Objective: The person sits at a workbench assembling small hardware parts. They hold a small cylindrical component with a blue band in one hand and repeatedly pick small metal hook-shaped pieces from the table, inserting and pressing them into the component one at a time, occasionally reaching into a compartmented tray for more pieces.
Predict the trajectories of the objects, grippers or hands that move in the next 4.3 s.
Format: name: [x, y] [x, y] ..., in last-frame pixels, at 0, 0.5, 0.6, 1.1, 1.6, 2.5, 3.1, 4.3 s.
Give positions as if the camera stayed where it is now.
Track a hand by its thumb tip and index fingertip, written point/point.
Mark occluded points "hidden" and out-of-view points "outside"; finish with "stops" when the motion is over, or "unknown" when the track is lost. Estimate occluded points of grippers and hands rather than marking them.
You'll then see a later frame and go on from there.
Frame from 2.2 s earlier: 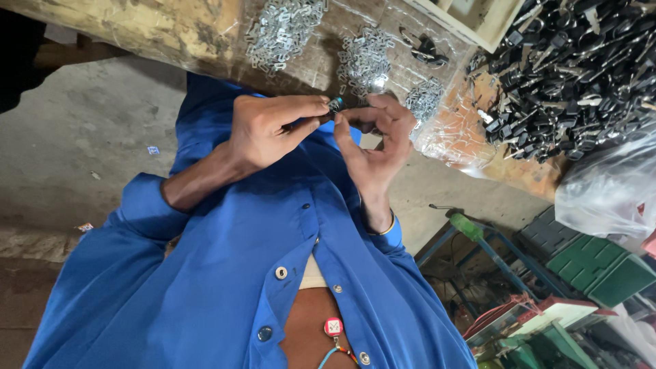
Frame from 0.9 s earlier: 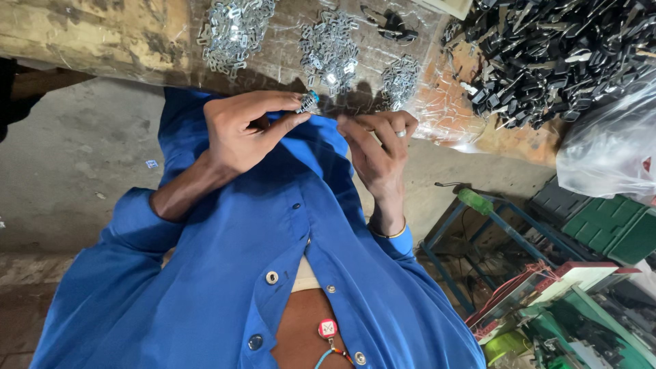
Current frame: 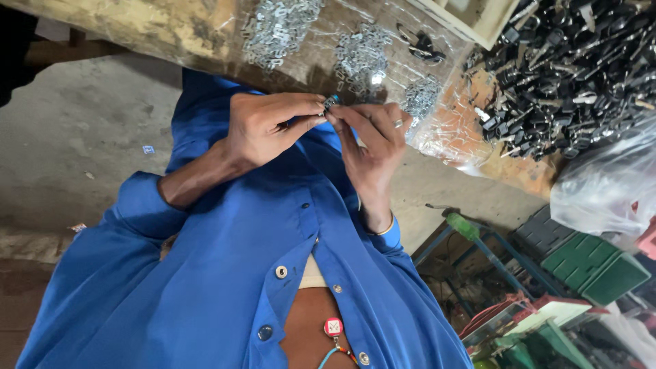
lock cylinder with blue band: [330, 104] [272, 77] [283, 81] [323, 101] [321, 99] [322, 98] [332, 133] [346, 124]
left hand: [319, 119]/[317, 105] [267, 92]/[255, 79] [277, 95]/[265, 83] [312, 115]/[312, 97] [307, 110]/[309, 101] [305, 113]/[308, 100] [328, 135]/[338, 124] [339, 127]/[343, 110]
right hand: [328, 116]/[336, 107] [296, 109]/[308, 83] [307, 119]/[306, 105] [332, 116]/[343, 95] [313, 117]/[320, 101] [322, 113]/[341, 92] [372, 107]/[386, 96] [354, 140]/[360, 125]

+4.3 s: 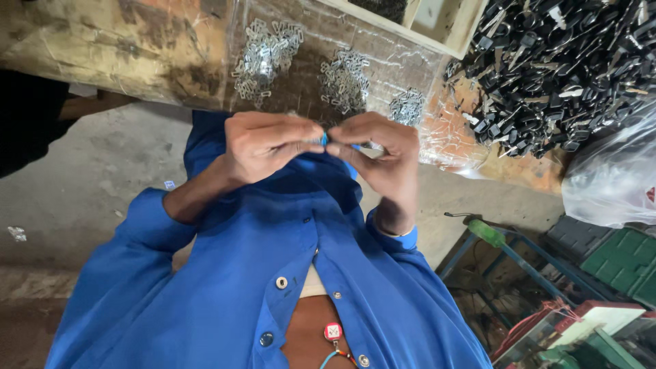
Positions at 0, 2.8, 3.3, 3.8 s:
lock cylinder with blue band: [321, 139] hidden hidden outside
black-headed keys on a ring: hidden [442, 58] [422, 40] [422, 40]
right hand: [332, 152]/[334, 139] [429, 48]/[448, 39] outside outside

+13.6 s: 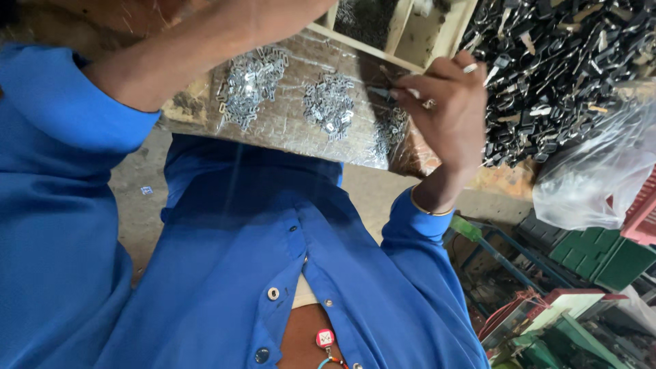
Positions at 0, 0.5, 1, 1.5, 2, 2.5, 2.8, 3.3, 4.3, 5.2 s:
lock cylinder with blue band: hidden hidden [263, 138] [311, 158] [305, 155] [295, 153] [294, 154] [304, 157] [315, 166] [310, 156]
right hand: [396, 91]/[404, 83] [309, 146]/[321, 131] [289, 175]/[291, 166] [328, 168]/[334, 158] [315, 166]/[317, 154] [302, 173]/[320, 144] [312, 172]/[314, 162] [324, 163]/[328, 160] [330, 172]/[335, 162] [343, 178]/[352, 175]

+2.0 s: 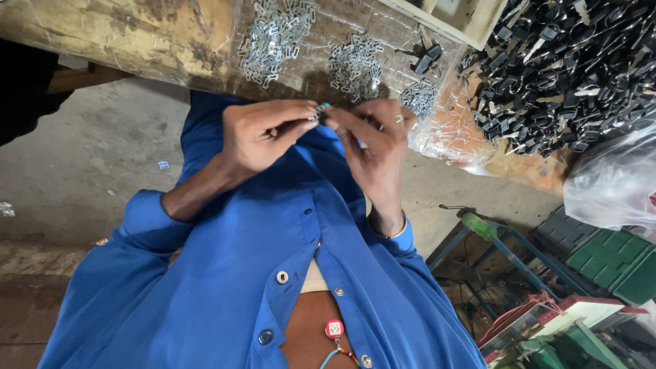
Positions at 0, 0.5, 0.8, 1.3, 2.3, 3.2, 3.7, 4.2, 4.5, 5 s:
lock cylinder with blue band: [321, 110] [310, 108] [309, 108] [320, 112] [331, 123] [327, 113] [323, 116] [311, 112] [300, 108] [320, 116]
left hand: [310, 122]/[310, 107] [300, 120]/[298, 105] [300, 120]/[298, 105] [311, 124]/[310, 108] [322, 133]/[320, 123] [318, 124]/[316, 111] [312, 127]/[312, 112] [301, 123]/[299, 110] [291, 119]/[288, 106] [311, 129]/[308, 112]
right hand: [332, 123]/[335, 107] [317, 131]/[339, 97] [328, 132]/[331, 118] [342, 121]/[347, 117] [348, 132]/[354, 121] [361, 142]/[372, 137] [332, 131]/[341, 112] [319, 123]/[328, 104] [313, 133]/[314, 116] [326, 130]/[330, 123]

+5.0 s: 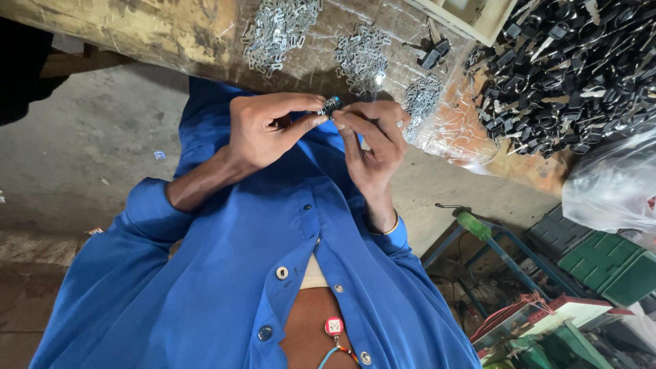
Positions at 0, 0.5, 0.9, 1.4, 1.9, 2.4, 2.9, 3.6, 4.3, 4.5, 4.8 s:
lock cylinder with blue band: [329, 106] [338, 111] [338, 106] [331, 100] [331, 100] [329, 100] [280, 77] [319, 99] [343, 132] [342, 120] [346, 112]
black-headed keys on a ring: [434, 52] [434, 52] [434, 52] [434, 52] [434, 52] [434, 52] [434, 52] [434, 52] [434, 52] [437, 52] [451, 115]
left hand: [320, 119]/[317, 102] [321, 125]/[326, 117] [328, 117]/[326, 103] [321, 112]/[319, 98] [321, 113]/[317, 97] [313, 112]/[316, 99] [273, 93]/[264, 79] [311, 113]/[307, 96] [335, 134]/[345, 122] [340, 128]/[346, 111] [342, 117]/[347, 99]
right hand: [335, 121]/[340, 113] [343, 128]/[352, 117] [372, 125]/[384, 111] [366, 131]/[378, 119] [353, 130]/[363, 125] [330, 115]/[343, 109] [291, 103]/[305, 63] [326, 113]/[333, 107] [365, 119]/[374, 111] [427, 68]/[449, 56] [442, 114]/[457, 103]

